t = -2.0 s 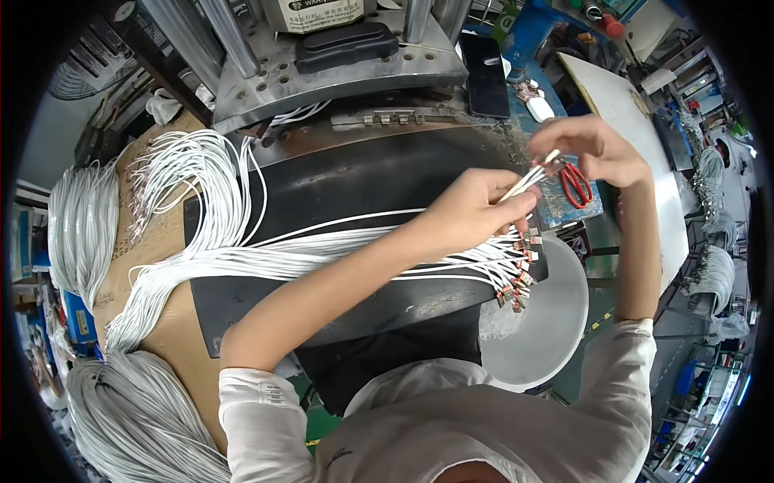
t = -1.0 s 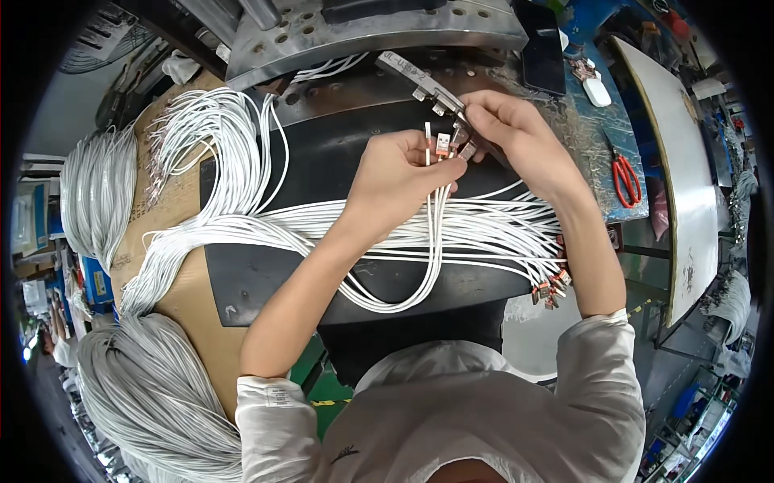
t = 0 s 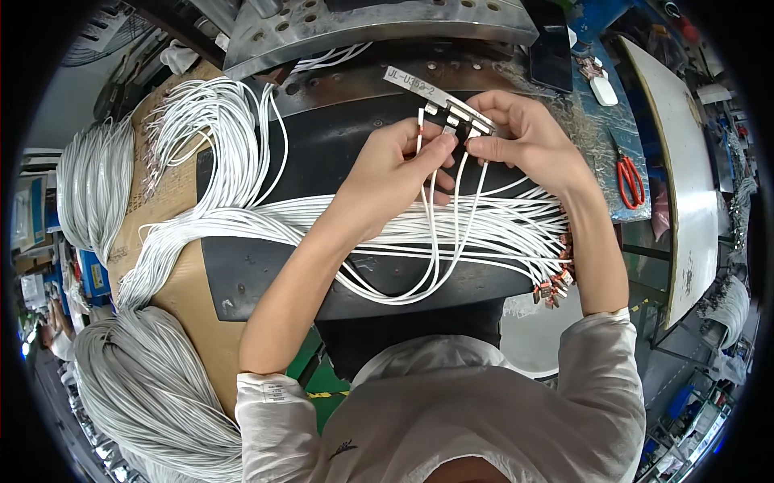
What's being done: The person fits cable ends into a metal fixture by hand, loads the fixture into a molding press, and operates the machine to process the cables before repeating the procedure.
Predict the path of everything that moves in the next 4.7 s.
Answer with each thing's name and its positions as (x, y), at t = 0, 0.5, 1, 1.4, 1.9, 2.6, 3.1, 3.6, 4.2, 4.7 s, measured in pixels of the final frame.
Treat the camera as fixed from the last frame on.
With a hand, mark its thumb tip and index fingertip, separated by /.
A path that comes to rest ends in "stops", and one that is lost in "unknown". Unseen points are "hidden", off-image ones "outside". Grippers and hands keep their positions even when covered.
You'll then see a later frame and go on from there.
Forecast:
metal fixture bar: (443, 100) (450, 111) (438, 115) (454, 120) (454, 120) (450, 115) hidden hidden hidden hidden
bunch of four white cables: (277, 121) (277, 121) (277, 121) (269, 96) (293, 129) hidden hidden hidden hidden hidden
bunch of four white cables: (443, 258) (460, 257) (472, 233) (476, 226) (476, 226) (469, 177) (403, 45) (392, 153) (415, 151) (415, 151)
left hand: (453, 140)/(453, 147) (451, 169)/(450, 162) (412, 121)/(401, 100) (382, 47)/(388, 20) (246, 126)/(242, 119) (512, 225)/(491, 178) (457, 94)/(432, 88) (416, 82)/(392, 86) (345, 368)/(368, 361) (324, 317)/(331, 318)
right hand: (468, 148)/(459, 115) (471, 144)/(465, 118) (459, 93)/(447, 65) outside (495, 63)/(501, 51) (518, 122)/(511, 107) (449, 3)/outside (440, 0)/outside (497, 351)/(476, 334) (521, 295)/(499, 282)

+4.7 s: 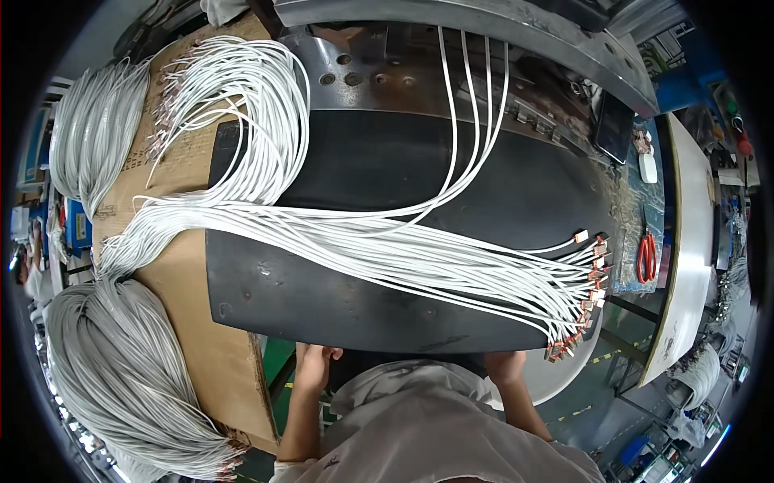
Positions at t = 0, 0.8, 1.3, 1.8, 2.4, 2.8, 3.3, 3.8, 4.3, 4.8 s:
metal fixture bar: (532, 122) (532, 122) (532, 122) (532, 122) (532, 122) (532, 122) (513, 109) (542, 143) (542, 146) (534, 162)
bunch of four white cables: (462, 181) (457, 178) (345, 126) stops
bunch of four white cables: hidden hidden hidden (501, 167) (561, 259) (535, 261) (456, 316) (452, 311) (456, 313) (462, 314)
left hand: (321, 325)/(328, 327) (452, 215)/(469, 194) (415, 253)/(419, 224) (380, 162)/(383, 158) (587, 300)/(564, 308) (620, 278)/(611, 288) (517, 217)/(522, 209) (517, 232)/(510, 221) (518, 226)/(509, 221) (523, 219)/(510, 218)
right hand: (518, 336)/(499, 319) (512, 352)/(520, 296) (577, 277)/(575, 238) (538, 242)/(535, 224) (629, 263)/(592, 243) (648, 208)/(609, 206) (526, 131)/(541, 105) (556, 155)/(534, 167) (555, 161)/(533, 170) (548, 171)/(529, 179)

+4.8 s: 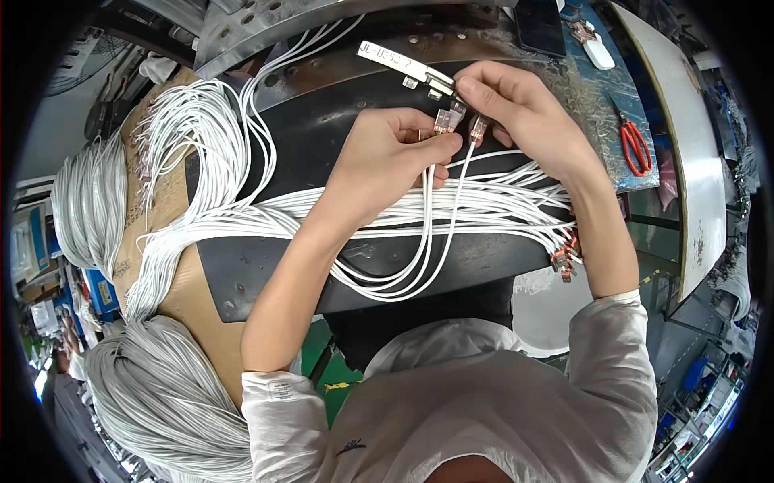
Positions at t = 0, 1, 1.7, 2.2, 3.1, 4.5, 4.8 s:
metal fixture bar: (421, 74) (438, 97) (420, 84) (429, 79) (429, 79) (405, 74) (412, 78)
bunch of four white cables: (256, 123) (256, 123) (256, 123) (254, 99) hidden hidden hidden
bunch of four white cables: (431, 251) (448, 242) (456, 221) (456, 210) (456, 210) (488, 156) (485, 171)
left hand: (459, 137)/(452, 144) (444, 148)/(445, 144) (412, 117)/(398, 103) (366, 25)/(361, 17) (310, 172)/(303, 141) (372, 75)/(376, 69) (375, 80)/(378, 74)
right hand: (462, 81)/(454, 99) (468, 124)/(459, 97) (447, 70)/(435, 49) outside (564, 127)/(551, 113) (479, 64)/(478, 54) (483, 79)/(474, 58)

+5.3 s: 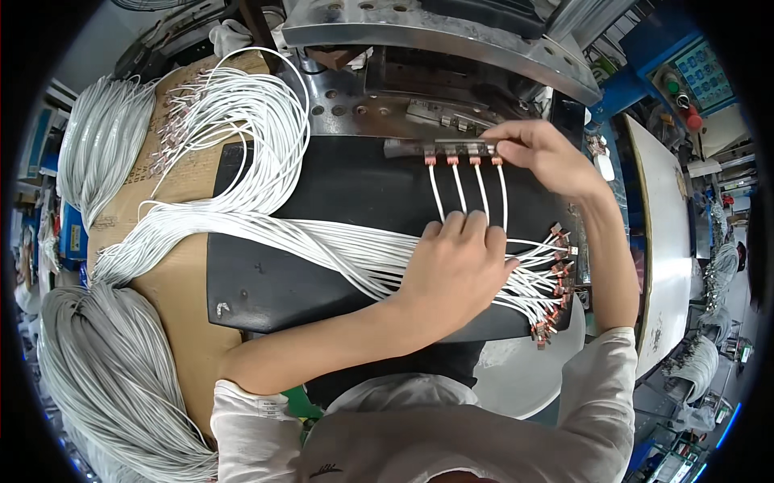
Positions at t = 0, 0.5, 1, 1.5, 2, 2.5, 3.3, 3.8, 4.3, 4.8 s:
bunch of four white cables: (466, 223) (423, 190) (409, 170) (418, 196) (418, 196) (409, 185) (323, 134) stops
bunch of four white cables: hidden hidden hidden hidden hidden hidden (428, 243) (446, 181) (454, 237) (454, 219)
left hand: (502, 257)/(478, 237) (459, 119)/(442, 120) (468, 136)/(444, 111) (313, 348)/(332, 341) (301, 338)/(310, 323) (438, 239)/(461, 218) (387, 240)/(382, 231) (417, 203)/(411, 193) (422, 238)/(419, 226) (425, 219)/(432, 204)
right hand: (494, 143)/(482, 135) (492, 58)/(491, 45) (470, 107)/(468, 82) (500, 345)/(475, 338) (499, 340)/(478, 327) (430, 424)/(405, 402) (464, 285)/(455, 234) (476, 284)/(464, 245) (490, 276)/(490, 228) (496, 253)/(500, 235)

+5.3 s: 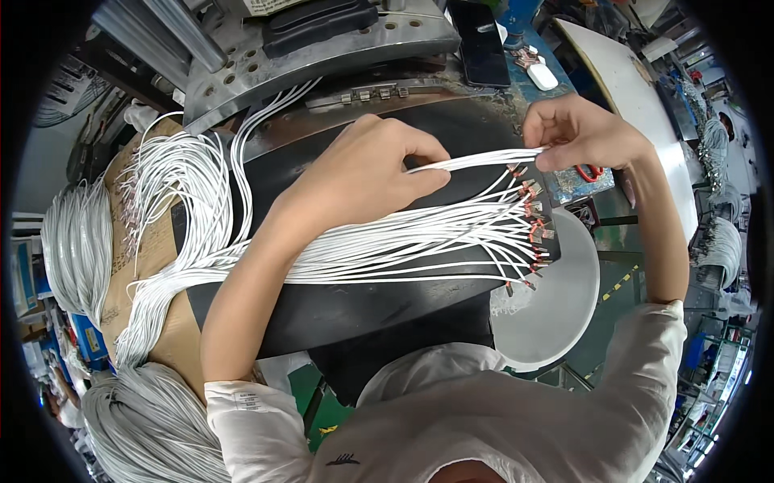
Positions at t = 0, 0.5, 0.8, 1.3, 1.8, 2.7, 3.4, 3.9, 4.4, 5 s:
metal fixture bar: (375, 95) (375, 95) (375, 95) (390, 122) (383, 108) (389, 131) (396, 140) (390, 127) stops
bunch of four white cables: (239, 163) (239, 163) (239, 163) (239, 163) (239, 163) (239, 163) (239, 163) (239, 163) (246, 145) hidden
bunch of four white cables: (466, 162) (488, 176) (441, 260) (405, 279) (406, 275) (420, 273) (430, 272) (432, 241) (428, 232) (428, 232)
left hand: (447, 178)/(433, 173) (483, 187)/(480, 190) (501, 171)/(508, 165) (411, 178)/(413, 172) (423, 173)/(420, 169) (416, 165)/(417, 171) (408, 193)/(408, 181) (378, 159)/(374, 156) (340, 74)/(336, 62) (141, 170)/(128, 162)
right hand: (541, 164)/(531, 153) (565, 142)/(550, 141) (458, 109)/(434, 134) (413, 130)/(414, 104) (417, 118)/(406, 123) (425, 149)/(411, 137) (421, 161)/(410, 139) (415, 132)/(397, 114) (362, 17)/(361, 6) (422, 85)/(421, 77)

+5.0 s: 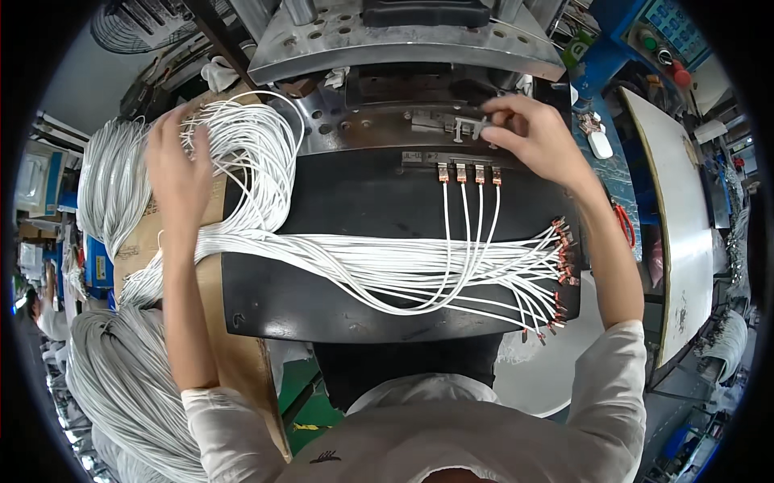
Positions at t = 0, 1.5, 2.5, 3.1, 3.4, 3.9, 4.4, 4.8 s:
bunch of four white cables: (466, 266) (417, 196) (416, 191) (416, 191) (382, 146) (319, 163) stops
bunch of four white cables: hidden hidden hidden hidden hidden hidden (471, 223) (457, 157)
left hand: (207, 127)/(195, 115) (443, 113)/(426, 117) (329, 342)/(329, 328) (418, 377)/(435, 357) (371, 195)/(392, 167) (375, 262)/(378, 246) (374, 222)/(378, 210) (368, 188)/(373, 186)
right hand: (494, 127)/(494, 119) (464, 53)/(466, 44) (510, 332)/(487, 313) (430, 389)/(413, 374) (451, 338)/(454, 293) (533, 267)/(531, 230) (558, 235)/(558, 211) (539, 219)/(537, 212)

